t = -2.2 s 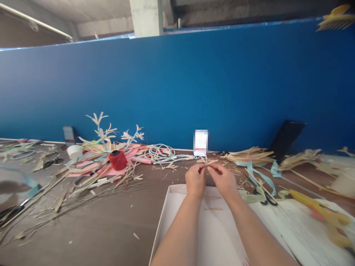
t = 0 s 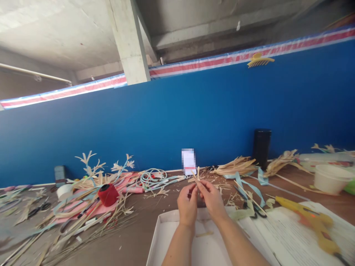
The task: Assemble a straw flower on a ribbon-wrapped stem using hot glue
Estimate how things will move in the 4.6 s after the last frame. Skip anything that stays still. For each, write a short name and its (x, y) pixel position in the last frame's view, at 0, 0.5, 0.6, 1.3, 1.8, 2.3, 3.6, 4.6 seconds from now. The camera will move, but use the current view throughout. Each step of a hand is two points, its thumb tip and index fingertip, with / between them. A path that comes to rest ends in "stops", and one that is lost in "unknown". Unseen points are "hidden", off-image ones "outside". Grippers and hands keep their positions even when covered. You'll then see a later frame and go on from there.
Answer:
right hand: (200, 183)/(196, 181) (198, 184)/(197, 180) (197, 184)/(196, 182) (199, 184)/(197, 185) (199, 184)/(198, 188) (197, 185)/(197, 180) (198, 183)/(197, 187) (197, 183)/(194, 185)

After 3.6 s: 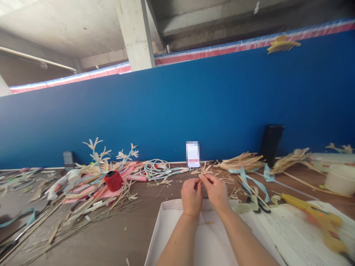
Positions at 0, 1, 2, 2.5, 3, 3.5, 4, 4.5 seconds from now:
left hand: (199, 181)/(202, 181) (199, 181)/(202, 180) (199, 180)/(203, 181) (200, 181)/(203, 180) (199, 180)/(202, 179) (198, 180)/(199, 174) (195, 175)/(205, 185) (202, 179)/(207, 185)
right hand: (202, 175)/(200, 179) (201, 174)/(198, 177) (203, 175)/(199, 173) (203, 176)/(201, 176) (203, 176)/(200, 174) (206, 173)/(204, 172) (211, 174)/(207, 170) (206, 177)/(203, 174)

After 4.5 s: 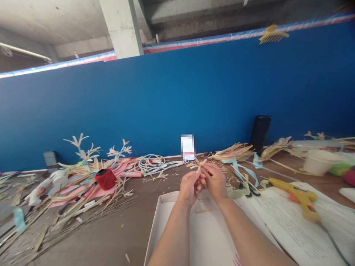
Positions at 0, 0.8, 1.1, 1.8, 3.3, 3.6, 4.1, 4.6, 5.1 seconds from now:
small straw flower: (199, 166) (202, 163) (200, 165) (199, 165) (196, 168) (194, 170) (192, 172) (193, 169) (196, 165)
left hand: (198, 170)/(203, 176) (200, 173)/(202, 179) (192, 167)/(195, 173) (186, 167)/(188, 173) (185, 166)/(185, 162) (188, 167)/(188, 168) (183, 167)/(185, 171) (178, 166)/(182, 168) (195, 172)/(197, 167)
right hand: (202, 168)/(199, 166) (201, 166)/(199, 166) (202, 167)/(200, 167) (200, 168)/(198, 167) (199, 171)/(194, 169) (197, 173)/(192, 172) (195, 174)/(190, 171) (196, 172)/(191, 170) (197, 169)/(194, 167)

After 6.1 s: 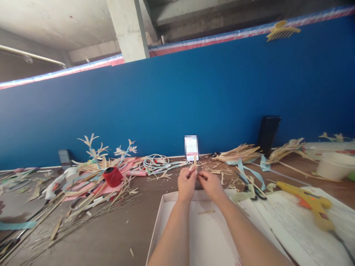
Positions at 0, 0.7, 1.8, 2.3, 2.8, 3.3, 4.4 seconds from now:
small straw flower: (195, 166) (195, 168) (200, 171) stops
left hand: (195, 171)/(197, 166) (194, 171)/(197, 170) (198, 174)/(202, 172) stops
right hand: (197, 174)/(194, 176) (206, 173)/(203, 162) (204, 164)/(203, 168) (203, 167)/(203, 170) (202, 166)/(203, 170) (201, 167)/(203, 170) (203, 166)/(206, 171)

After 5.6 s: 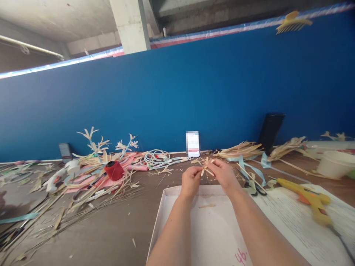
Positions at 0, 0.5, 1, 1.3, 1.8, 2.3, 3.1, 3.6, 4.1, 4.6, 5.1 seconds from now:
small straw flower: (205, 167) (207, 170) (208, 172) (207, 171) (207, 172) (206, 171) (204, 165) (203, 166) (204, 167) (202, 166) (198, 165)
left hand: (202, 171)/(206, 168) (205, 173)/(209, 171) (205, 174)/(209, 174) (204, 174)/(208, 172) (203, 175)/(208, 175) (203, 174)/(207, 172) (205, 172)/(204, 165) (202, 170)/(203, 168) (204, 169)/(204, 169) (203, 168)/(204, 168) (198, 167)/(200, 165)
right hand: (207, 162)/(209, 169) (208, 163)/(208, 167) (208, 165)/(207, 168) (207, 165)/(206, 168) (209, 165)/(207, 168) (208, 163)/(207, 168) (206, 161)/(206, 165) (206, 162)/(207, 167) (206, 162)/(208, 167) (205, 163)/(208, 167) (204, 162)/(202, 166)

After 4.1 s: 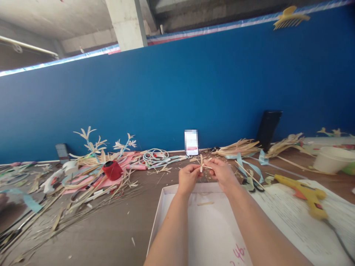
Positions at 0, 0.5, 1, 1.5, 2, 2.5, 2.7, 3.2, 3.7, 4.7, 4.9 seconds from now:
small straw flower: (202, 165) (200, 164) (197, 163) (198, 163) (201, 165) (201, 165) (201, 165) (201, 165) (192, 162) (195, 161) (194, 159)
left hand: (203, 167)/(203, 167) (201, 166)/(202, 166) (196, 165)/(198, 163) (197, 166)/(198, 164) (200, 168)/(202, 166) (200, 168)/(202, 166) (201, 168)/(202, 165) (201, 168)/(202, 166) (191, 161)/(192, 160) (199, 165)/(197, 159) (198, 164)/(196, 161)
right hand: (204, 160)/(207, 165) (204, 161)/(207, 165) (202, 160)/(200, 165) (200, 164)/(201, 168) (203, 160)/(204, 164) (203, 160)/(206, 165) (203, 160)/(206, 165) (203, 160)/(204, 165) (200, 164)/(196, 166) (196, 167)/(195, 170) (196, 168)/(194, 170)

